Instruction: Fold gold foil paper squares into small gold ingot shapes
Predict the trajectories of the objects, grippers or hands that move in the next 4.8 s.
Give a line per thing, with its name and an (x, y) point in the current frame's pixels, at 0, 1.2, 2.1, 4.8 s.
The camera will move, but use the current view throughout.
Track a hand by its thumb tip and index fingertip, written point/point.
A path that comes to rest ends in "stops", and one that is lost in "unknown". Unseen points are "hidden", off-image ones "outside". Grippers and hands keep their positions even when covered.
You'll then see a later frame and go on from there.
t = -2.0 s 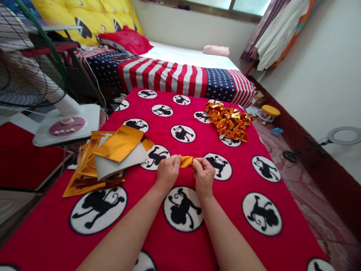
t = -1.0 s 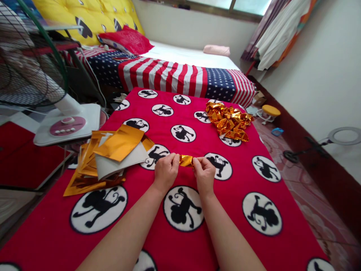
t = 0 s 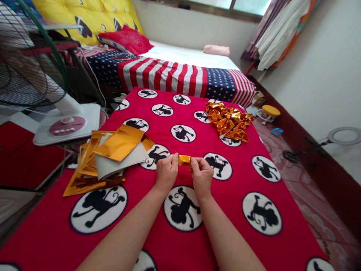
gold foil paper sheet: (120, 142) (120, 142) (120, 142) (176, 154)
left hand: (177, 154)/(175, 167) (178, 155)/(179, 153) (178, 155)/(180, 155) (167, 167)/(179, 163)
right hand: (193, 159)/(190, 164) (196, 157)/(194, 156) (237, 143)/(242, 140) outside/(155, 263)

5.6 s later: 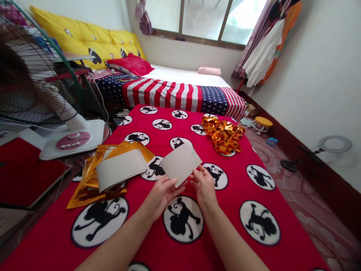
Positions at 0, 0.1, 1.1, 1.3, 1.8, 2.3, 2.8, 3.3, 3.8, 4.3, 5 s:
gold foil paper sheet: (181, 164) (182, 168) (179, 172) (180, 169) (180, 168) (179, 168) (178, 171) stops
left hand: (178, 179)/(181, 174) (177, 192)/(184, 185) (176, 183)/(180, 179) (176, 171)/(177, 172) (174, 166)/(171, 161) (175, 166)/(172, 159) (174, 165)/(172, 169) (174, 165)/(172, 169) (174, 165)/(171, 170) (174, 166)/(172, 168) (172, 166)/(172, 167)
right hand: (194, 169)/(198, 166) (194, 168)/(197, 164) (189, 190)/(183, 184) (188, 174)/(185, 176) (187, 167)/(191, 165) (188, 168)/(189, 166) (188, 166)/(187, 171) stops

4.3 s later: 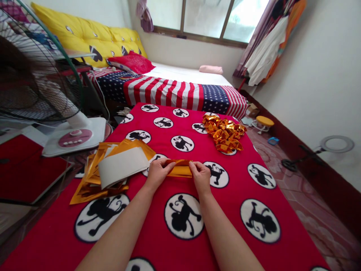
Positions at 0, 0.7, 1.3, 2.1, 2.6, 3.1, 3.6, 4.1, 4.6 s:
left hand: (175, 163)/(174, 166) (174, 164)/(174, 165) (173, 165)/(172, 164) (173, 165)/(171, 158) (174, 166)/(175, 164) (174, 171)/(174, 168) (171, 173)/(175, 169) (167, 174)/(175, 169) (170, 169)/(173, 167)
right hand: (191, 163)/(189, 167) (190, 164)/(188, 169) (189, 164)/(187, 169) (188, 166)/(188, 169) (188, 166)/(187, 167) (183, 167)/(187, 167) (175, 173)/(186, 167) (190, 178)/(188, 169) (143, 189)/(167, 163)

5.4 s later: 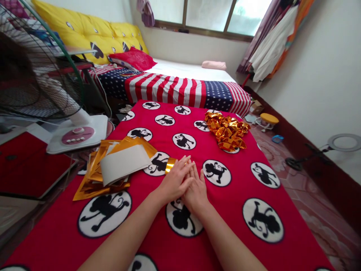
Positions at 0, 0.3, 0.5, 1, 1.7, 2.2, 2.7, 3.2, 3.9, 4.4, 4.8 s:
gold foil paper sheet: (175, 166) (175, 166) (179, 168) (185, 166) (181, 169) (181, 168) (180, 169) (179, 166) stops
left hand: (189, 178)/(196, 165) (199, 181)/(199, 163) (191, 178)/(189, 162) (176, 173)/(180, 160) (177, 173)/(180, 160) (177, 174)/(176, 154) (177, 171)/(171, 151) (172, 166)/(166, 149) (176, 171)/(170, 151) (174, 163)/(172, 154) (175, 166)/(176, 168)
right hand: (178, 183)/(183, 165) (178, 183)/(180, 165) (180, 181)/(184, 164) (164, 180)/(174, 160) (183, 176)/(193, 162) (188, 175)/(197, 160) (191, 176)/(200, 161) (192, 172)/(200, 161) (194, 164)/(198, 161) (185, 171)/(185, 169) (185, 171)/(183, 170)

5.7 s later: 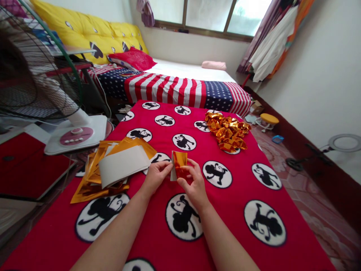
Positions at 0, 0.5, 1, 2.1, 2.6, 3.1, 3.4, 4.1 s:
gold foil paper sheet: (179, 166) (185, 165) (185, 171) (181, 167) stops
left hand: (174, 165)/(175, 167) (174, 167)/(174, 170) (176, 172)/(175, 156) (171, 172)/(179, 170) (168, 175)/(178, 176) (174, 172)/(175, 174) (173, 172)/(169, 173) (170, 167)/(168, 173)
right hand: (178, 178)/(180, 169) (196, 167)/(195, 167) (198, 168)/(196, 165) (196, 175)/(187, 172) (195, 179)/(184, 175) (189, 173)/(188, 177) (191, 175)/(193, 178) (194, 174)/(194, 178)

